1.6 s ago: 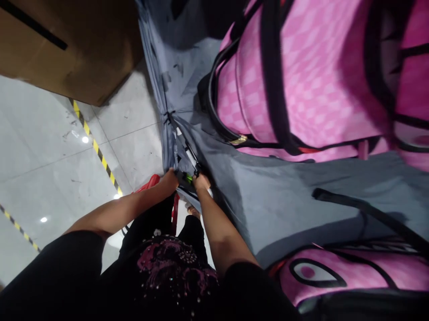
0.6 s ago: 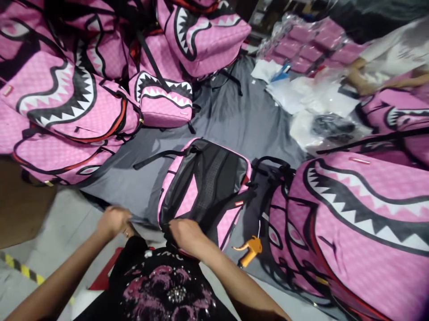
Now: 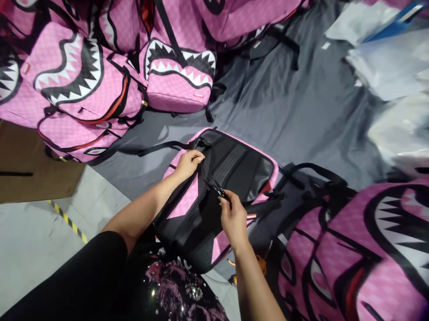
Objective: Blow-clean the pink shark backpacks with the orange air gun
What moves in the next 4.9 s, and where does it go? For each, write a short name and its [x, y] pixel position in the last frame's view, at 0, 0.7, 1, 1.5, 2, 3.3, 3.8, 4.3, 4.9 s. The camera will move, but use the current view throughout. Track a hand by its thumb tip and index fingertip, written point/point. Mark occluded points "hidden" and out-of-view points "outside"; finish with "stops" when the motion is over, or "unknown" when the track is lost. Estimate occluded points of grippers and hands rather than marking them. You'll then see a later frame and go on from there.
pink shark backpack: [218, 196] [218, 196] [218, 196] [218, 196] [218, 196] [218, 196] [218, 196] [218, 196] [205, 193]
orange air gun: [258, 266] [258, 266] [258, 266] [258, 266] [258, 266] [258, 266] [258, 266] [255, 268] outside
small black thread snips: [220, 191] [216, 171] [215, 169] [211, 166] [213, 169] [111, 195] hidden hidden hidden
left hand: [200, 159]/[204, 159] [203, 160]/[201, 160] [202, 159]/[199, 155] [202, 159]/[198, 155] [203, 156]/[198, 153] [108, 206]/[105, 207] [93, 229]/[90, 240] unknown
right hand: [223, 198]/[222, 191] [223, 180]/[221, 172] [223, 176]/[220, 168] [219, 174]/[217, 166] [218, 175]/[216, 168] [106, 199]/[110, 200] [167, 252]/[169, 250] [253, 263]/[261, 262] [283, 315]/[268, 292]

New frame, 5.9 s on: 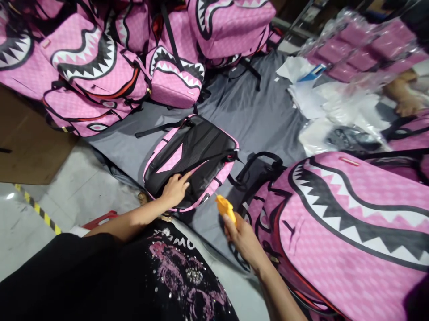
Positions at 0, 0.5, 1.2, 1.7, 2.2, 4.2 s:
pink shark backpack: [192, 162] [195, 161] [196, 161] [199, 157] [199, 159] [175, 157]
orange air gun: [226, 210] [214, 230] [193, 216] [195, 215] [198, 224] [183, 237]
left hand: [189, 184]/[192, 175] [161, 163]/[161, 161] [159, 158]/[168, 165] [164, 153]/[176, 163] [164, 151]/[178, 164] [153, 207]/[153, 204]
right hand: [229, 210]/[229, 218] [213, 235]/[216, 239] [187, 220]/[200, 216] [190, 219]/[200, 218] [192, 228]/[200, 225] [181, 243]/[180, 232]

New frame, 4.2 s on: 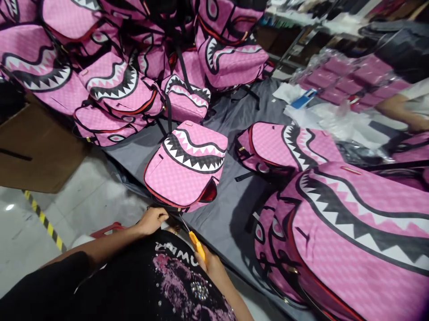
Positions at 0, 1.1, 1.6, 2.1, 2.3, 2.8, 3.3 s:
pink shark backpack: [186, 166] [206, 164] [191, 149] [187, 144] [187, 145] [192, 149] [203, 151]
orange air gun: [197, 244] hidden [186, 194] [211, 183] [220, 179] [209, 202] [194, 195]
left hand: [168, 212]/[168, 209] [214, 168]/[209, 169] [207, 142]/[198, 145] [206, 146]/[195, 149] [204, 135]/[194, 141] [213, 143]/[204, 147] [222, 141]/[210, 143]

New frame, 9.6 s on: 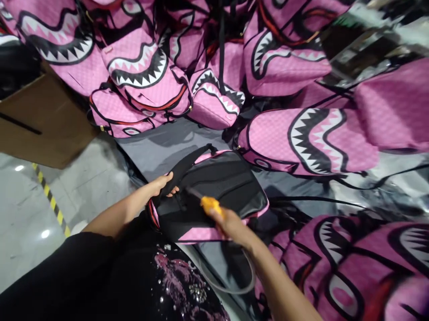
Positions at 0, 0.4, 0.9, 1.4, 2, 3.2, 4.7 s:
pink shark backpack: [209, 196] [204, 198] [206, 197] [208, 199] [208, 196] [213, 197] [216, 206]
orange air gun: [211, 207] [238, 208] [279, 282] [259, 272] [184, 250] [183, 266] [152, 284]
left hand: [171, 172]/[177, 186] [186, 194]/[189, 180] [200, 223]/[204, 214] [207, 233]/[212, 217] [174, 176]/[172, 181] [182, 177]/[189, 193] [179, 227]/[186, 223]
right hand: [214, 203]/[216, 210] [239, 205]/[238, 217] [282, 279]/[283, 304] [264, 273]/[258, 277] [179, 256]/[186, 261] [176, 270]/[179, 272] [148, 285]/[154, 273]

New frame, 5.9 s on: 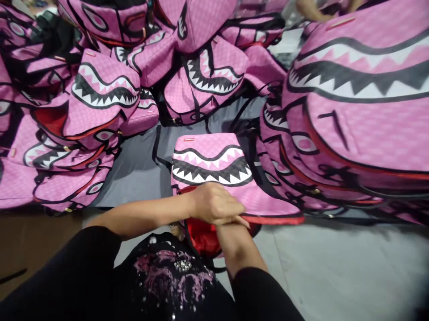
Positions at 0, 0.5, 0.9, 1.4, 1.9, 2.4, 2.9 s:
pink shark backpack: [216, 189] [200, 178] [197, 177] [204, 175] [192, 175] [195, 181] [202, 175]
orange air gun: hidden [237, 204] [234, 231] [211, 220] [246, 237] [256, 245] [266, 222]
left hand: [241, 210]/[229, 211] [211, 170]/[204, 173] [210, 160]/[204, 164] [211, 156]/[205, 156] [207, 166]/[200, 165] [194, 201]/[195, 194] [191, 237]/[206, 216]

